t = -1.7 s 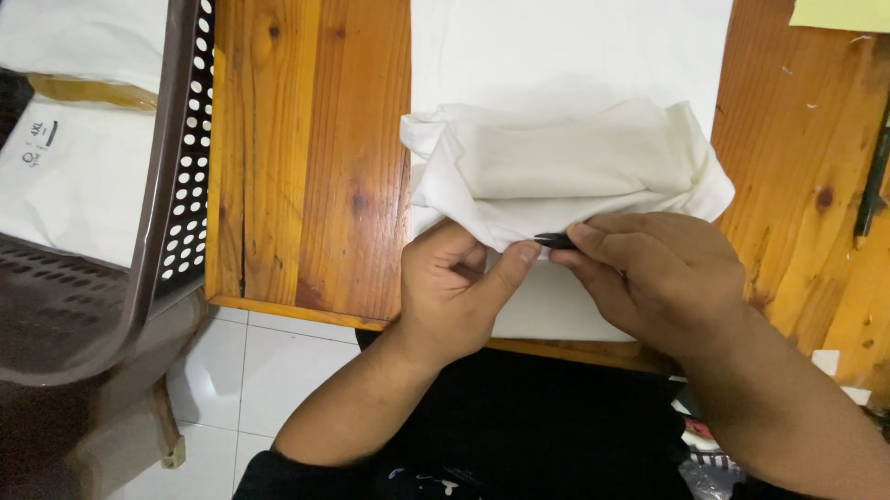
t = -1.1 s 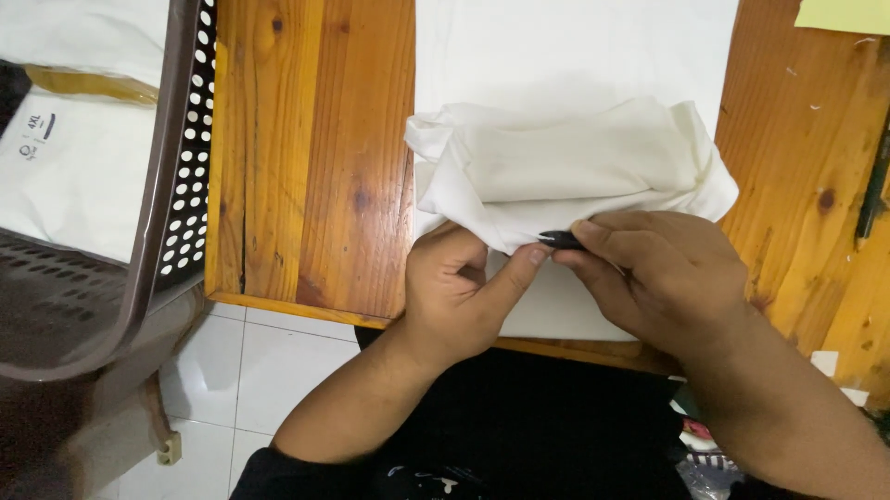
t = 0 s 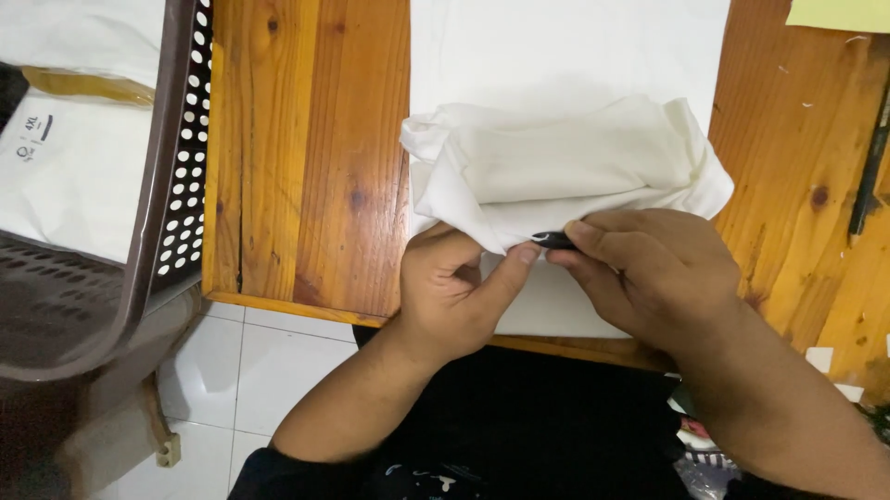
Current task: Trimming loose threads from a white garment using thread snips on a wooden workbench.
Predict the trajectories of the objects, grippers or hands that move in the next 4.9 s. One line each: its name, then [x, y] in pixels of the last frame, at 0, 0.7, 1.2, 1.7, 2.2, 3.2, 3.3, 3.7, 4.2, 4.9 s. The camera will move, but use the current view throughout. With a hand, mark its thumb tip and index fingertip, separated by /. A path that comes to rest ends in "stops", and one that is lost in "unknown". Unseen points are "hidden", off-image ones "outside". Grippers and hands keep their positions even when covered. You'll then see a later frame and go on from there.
left hand: [529, 245]/[520, 262] [533, 251]/[539, 239] [532, 250]/[534, 252] [534, 254]/[542, 250] [535, 255]/[542, 250] [536, 258]/[541, 260] [537, 258]/[545, 250] stops

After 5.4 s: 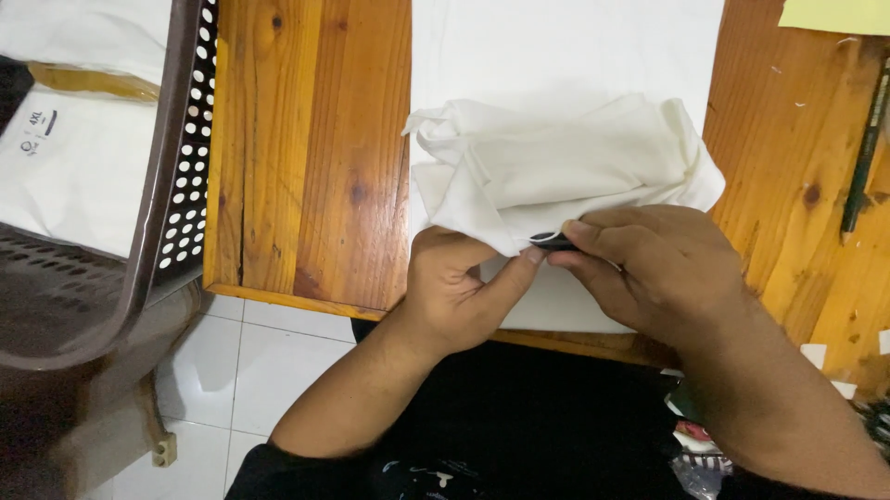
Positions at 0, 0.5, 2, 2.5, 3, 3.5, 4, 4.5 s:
left hand: [537, 248]/[548, 239] [515, 239]/[505, 247] [516, 241]/[501, 264] [514, 242]/[515, 244] [518, 244]/[512, 259] [516, 244]/[505, 261] [514, 240]/[499, 267] [518, 246]/[517, 255]

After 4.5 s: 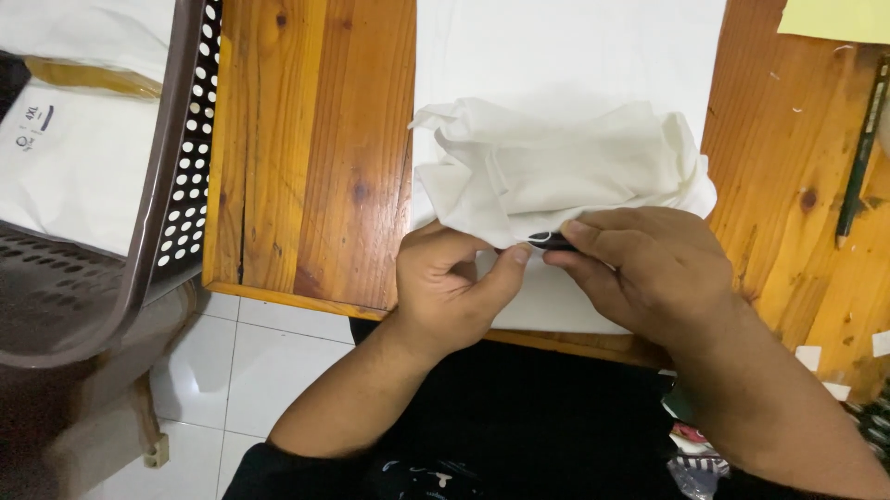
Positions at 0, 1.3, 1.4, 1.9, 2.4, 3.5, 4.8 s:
black thread snips: [553, 242] [554, 242] [553, 242] [554, 243] [554, 242] [555, 246] [617, 263]
right hand: [548, 257]/[579, 230] [553, 257]/[578, 230] [552, 258]/[581, 232] [552, 258]/[579, 230] [550, 258]/[579, 228] [550, 258]/[580, 235] [541, 266]/[551, 223]

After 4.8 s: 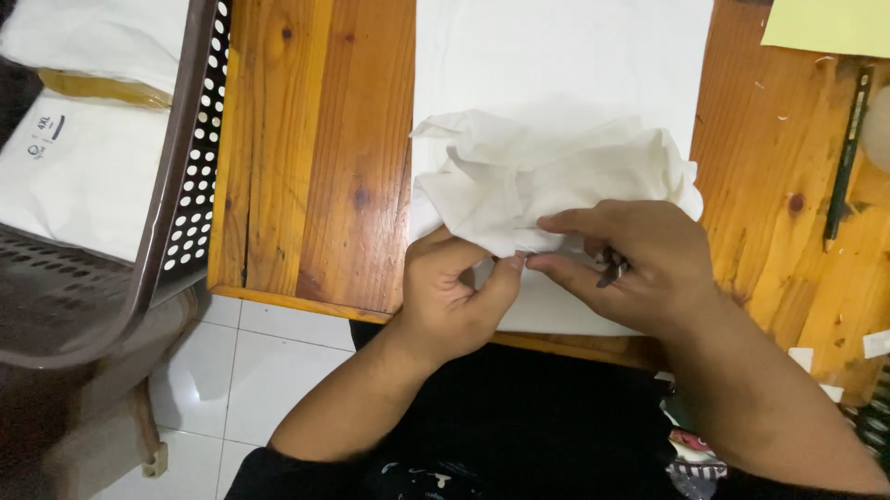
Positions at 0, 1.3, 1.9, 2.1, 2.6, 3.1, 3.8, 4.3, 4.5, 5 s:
black thread snips: [609, 264] [553, 278] [570, 263] [581, 263] [593, 260] [583, 255] [560, 257] [557, 259] stops
left hand: [517, 250]/[525, 264] [430, 233]/[431, 200] [433, 239]/[440, 205] [439, 241]/[445, 205] [449, 261]/[489, 256] [486, 255]/[469, 229] [496, 263]/[471, 226] [503, 269]/[471, 226] [504, 266]/[468, 226] [511, 268]/[478, 228]
right hand: [536, 267]/[545, 225] [556, 275]/[534, 257] [543, 268]/[537, 250] [520, 293]/[537, 248] [535, 263]/[532, 252] [566, 284]/[570, 232] [542, 273]/[556, 238] stops

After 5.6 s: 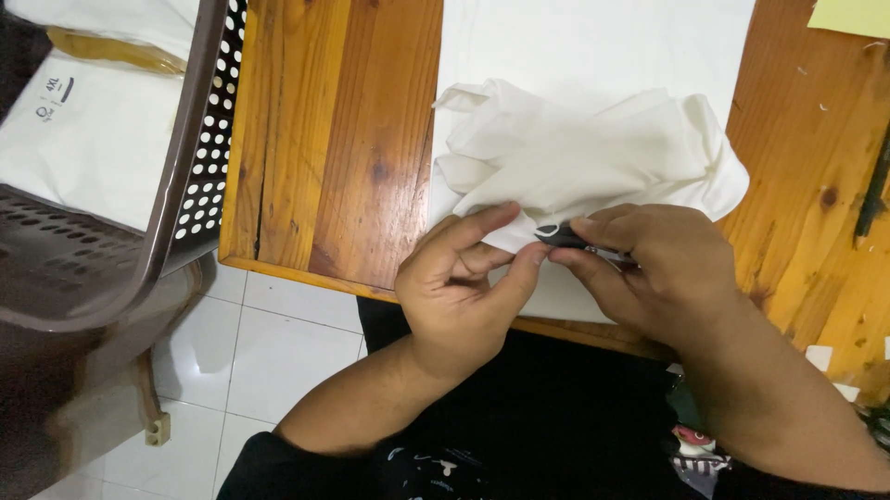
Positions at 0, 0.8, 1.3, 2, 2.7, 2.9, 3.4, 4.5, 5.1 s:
left hand: [543, 249]/[509, 208] [540, 245]/[508, 207] [539, 245]/[507, 208] [539, 250]/[507, 213] [538, 247]/[508, 213] [539, 246]/[507, 210] [526, 246]/[503, 212] [528, 250]/[503, 219] [527, 252]/[499, 223]

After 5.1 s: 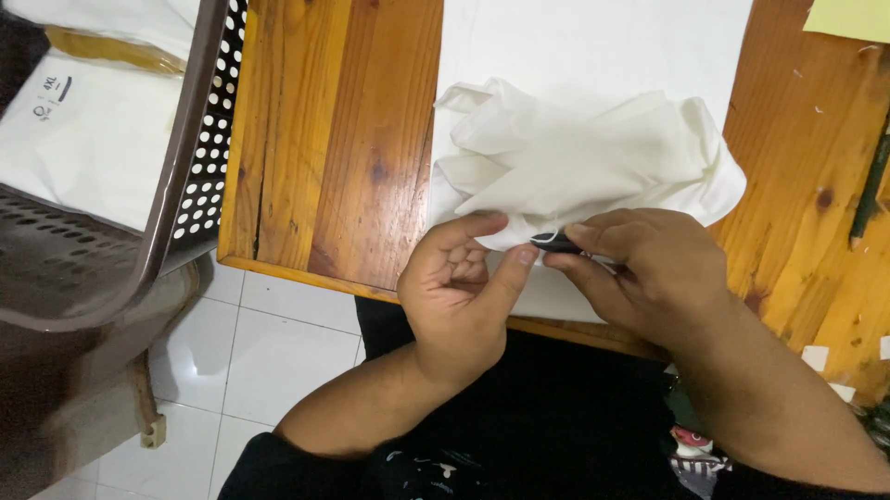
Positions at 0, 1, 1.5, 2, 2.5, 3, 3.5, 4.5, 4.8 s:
left hand: [528, 252]/[500, 224] [529, 253]/[505, 222] [534, 256]/[507, 228] [534, 255]/[507, 228] [535, 255]/[509, 232] [534, 254]/[507, 231] [537, 257]/[514, 235] stops

